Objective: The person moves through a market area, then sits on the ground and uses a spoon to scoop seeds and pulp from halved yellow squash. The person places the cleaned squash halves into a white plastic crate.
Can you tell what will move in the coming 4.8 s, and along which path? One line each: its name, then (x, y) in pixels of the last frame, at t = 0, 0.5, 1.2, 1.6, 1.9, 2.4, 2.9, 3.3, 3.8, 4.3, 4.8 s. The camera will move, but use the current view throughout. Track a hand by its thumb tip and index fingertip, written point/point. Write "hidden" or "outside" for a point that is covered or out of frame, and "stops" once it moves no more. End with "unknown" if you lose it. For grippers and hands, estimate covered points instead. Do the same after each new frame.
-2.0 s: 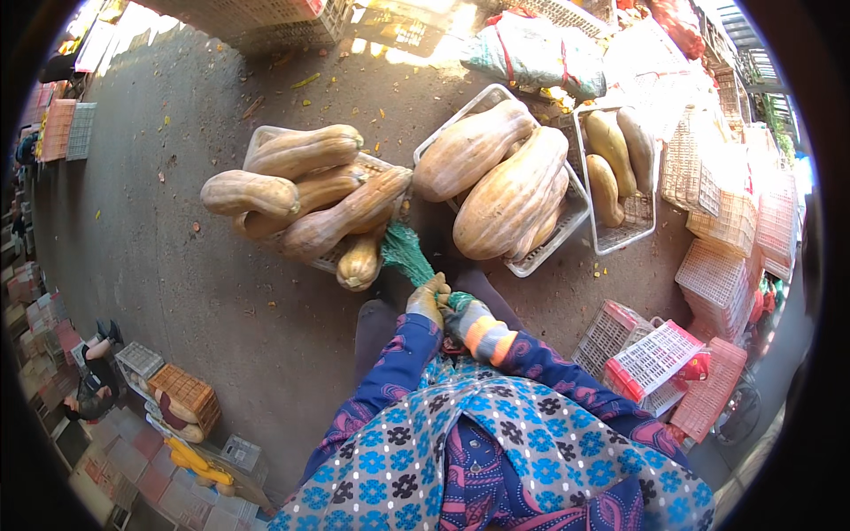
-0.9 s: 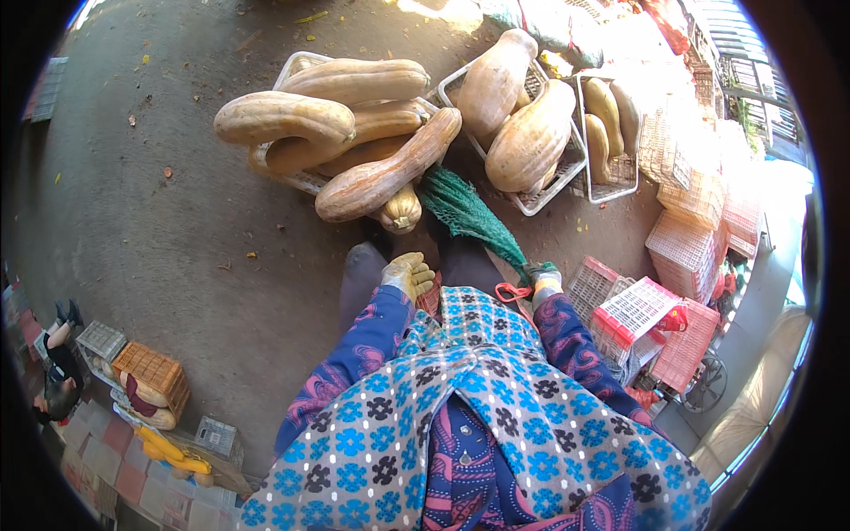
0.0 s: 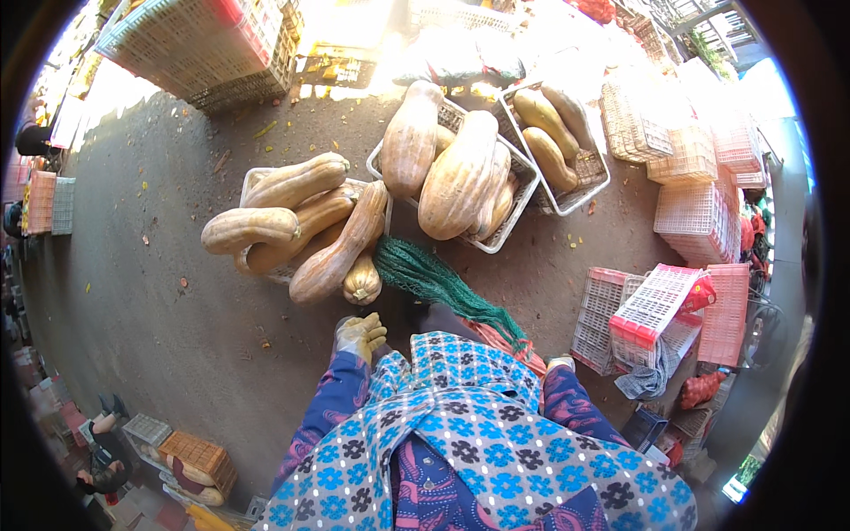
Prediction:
green mesh bag: (438, 283) (424, 266) stops
pink plastic crate: (505, 345) (496, 341) (492, 368) stops
left hand: (374, 314)/(371, 317) (344, 332)/(341, 333) (265, 370)/(261, 371) (245, 385)/(245, 392) (210, 368)/(212, 375) (190, 359)/(189, 364) (150, 293)/(146, 295) (142, 269)/(139, 271) (133, 206)/(133, 211) (158, 131)/(156, 133) (193, 115)/(192, 114)
right hand: (548, 362)/(556, 362) (506, 363)/(508, 360) (419, 379)/(421, 373) (408, 378)/(411, 371) (367, 381)/(377, 375) (325, 366)/(333, 363) (293, 374)/(304, 369) (255, 351)/(267, 349) (210, 317)/(221, 320) (207, 279)/(210, 280) (187, 279)/(190, 280)

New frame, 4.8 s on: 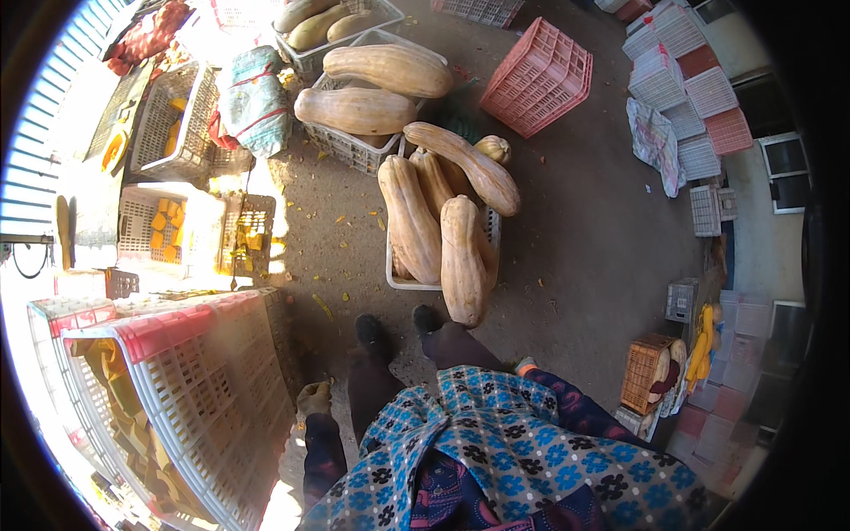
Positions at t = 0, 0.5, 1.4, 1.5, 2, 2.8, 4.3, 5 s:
pink plastic crate: (537, 78) (537, 78) (537, 78) (537, 78) (537, 78) (529, 63) hidden (538, 21)
left hand: (327, 383)/(325, 386) (393, 376)/(390, 377) (536, 237)/(529, 243) (545, 216)/(537, 222) (574, 214)/(570, 220) (592, 134)/(588, 138) (578, 142)/(587, 146) (546, 110)/(548, 118)
right hand: (506, 363)/(505, 363) (549, 377)/(547, 374) (608, 231)/(609, 232) (612, 212)/(614, 213) (594, 125)/(591, 127) (542, 82)/(538, 88) (526, 75)/(524, 81) (514, 46)/(514, 51)

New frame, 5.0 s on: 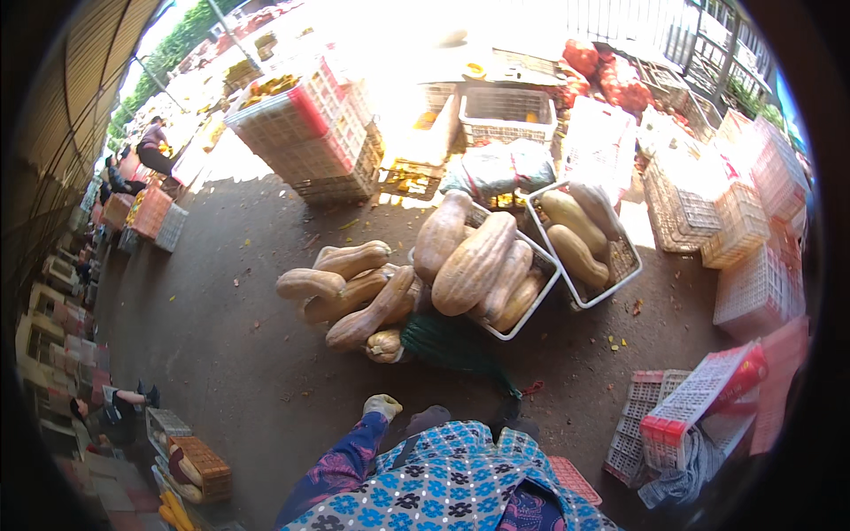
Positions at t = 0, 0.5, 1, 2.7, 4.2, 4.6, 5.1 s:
white crate of greenish squashes: (584, 240) (584, 240) (584, 240) (588, 261) (595, 294) stops
left hand: (403, 408)/(396, 408) (452, 376)/(442, 382) (497, 358)/(492, 363) (607, 330)/(605, 331) (647, 354)/(642, 361) (678, 298)/(676, 302) (661, 308)/(658, 315)
right hand: (536, 437)/(533, 439) (580, 453)/(583, 451) (633, 415)/(632, 415) (612, 326)/(609, 328) (708, 351)/(706, 354) (722, 315)/(719, 316) (717, 289)/(714, 294)

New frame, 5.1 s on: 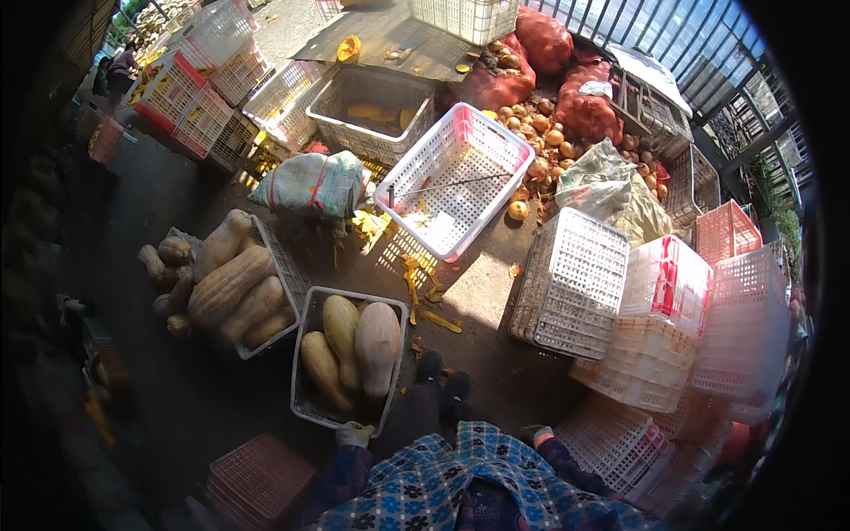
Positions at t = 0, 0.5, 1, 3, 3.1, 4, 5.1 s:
thin metal hook rod: (452, 183) (452, 183) (452, 183) (452, 183) (452, 183) (476, 183) (603, 274)
left hand: (373, 426)/(366, 429) (391, 377)/(385, 381) (391, 360)/(386, 373) (370, 266)/(365, 274) (375, 263)/(369, 269) (406, 269)/(396, 262) (404, 267)/(393, 254)
right hand: (519, 437)/(517, 435) (547, 400)/(547, 395) (549, 333)/(551, 334) (517, 343)/(520, 346) (518, 336)/(520, 341) (466, 229)/(473, 233) (566, 328)/(566, 330)

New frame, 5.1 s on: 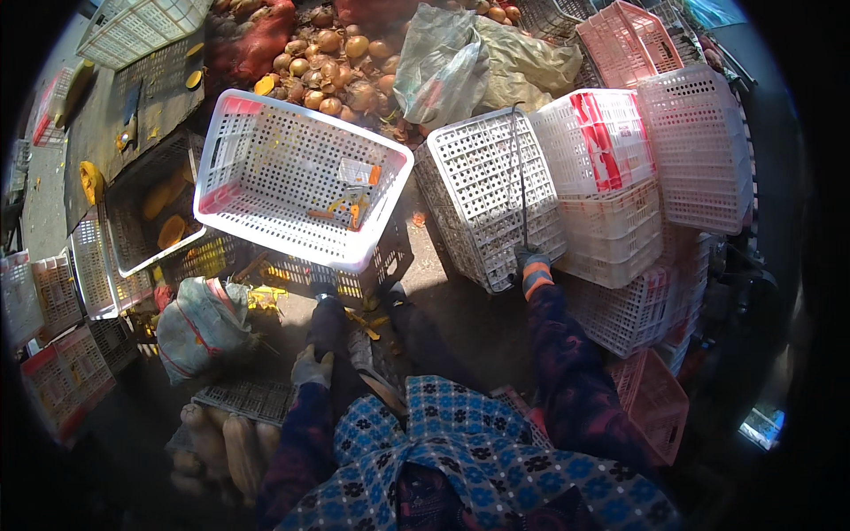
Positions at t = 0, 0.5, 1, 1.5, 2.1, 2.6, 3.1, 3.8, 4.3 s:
left hand: (332, 353)/(312, 345) (331, 374)/(316, 372) (312, 403)/(314, 406) (291, 400)/(303, 399) (256, 393)/(261, 398) (228, 386)/(235, 389) (250, 406)/(256, 412) (242, 388)/(249, 393) (250, 397)/(256, 401)
right hand: (515, 251)/(515, 250) (517, 278)/(519, 272) (410, 267)/(410, 268) (408, 255)/(412, 249) (373, 279)/(371, 274) (393, 273)/(392, 268) (378, 246)/(380, 246) (364, 238)/(361, 234) (395, 247)/(387, 248)

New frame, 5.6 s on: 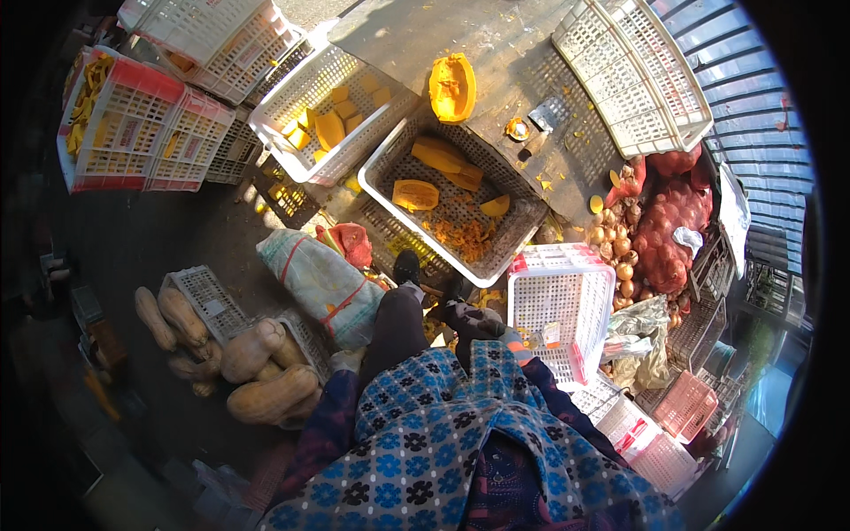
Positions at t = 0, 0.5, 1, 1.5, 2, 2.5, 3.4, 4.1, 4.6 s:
stuffed pale green sack with red straps: (320, 285) (320, 285) (320, 285) (320, 285) (320, 285) (343, 332) (361, 310) (320, 289) (281, 268)
left hand: (366, 348)/(356, 363) (364, 343)/(356, 344) (339, 311)/(327, 316) (325, 311)/(321, 319) (316, 289)/(311, 293) (309, 241)/(306, 239) (392, 227)/(389, 227) (349, 149)/(348, 147) (453, 192)/(451, 186)
right hand: (484, 330)/(481, 324) (497, 315)/(497, 308) (483, 308)/(482, 298) (454, 313)/(450, 306) (451, 296)/(446, 286) (365, 301)/(378, 279) (377, 267)/(377, 263) (406, 217)/(412, 212) (445, 236)/(450, 228)

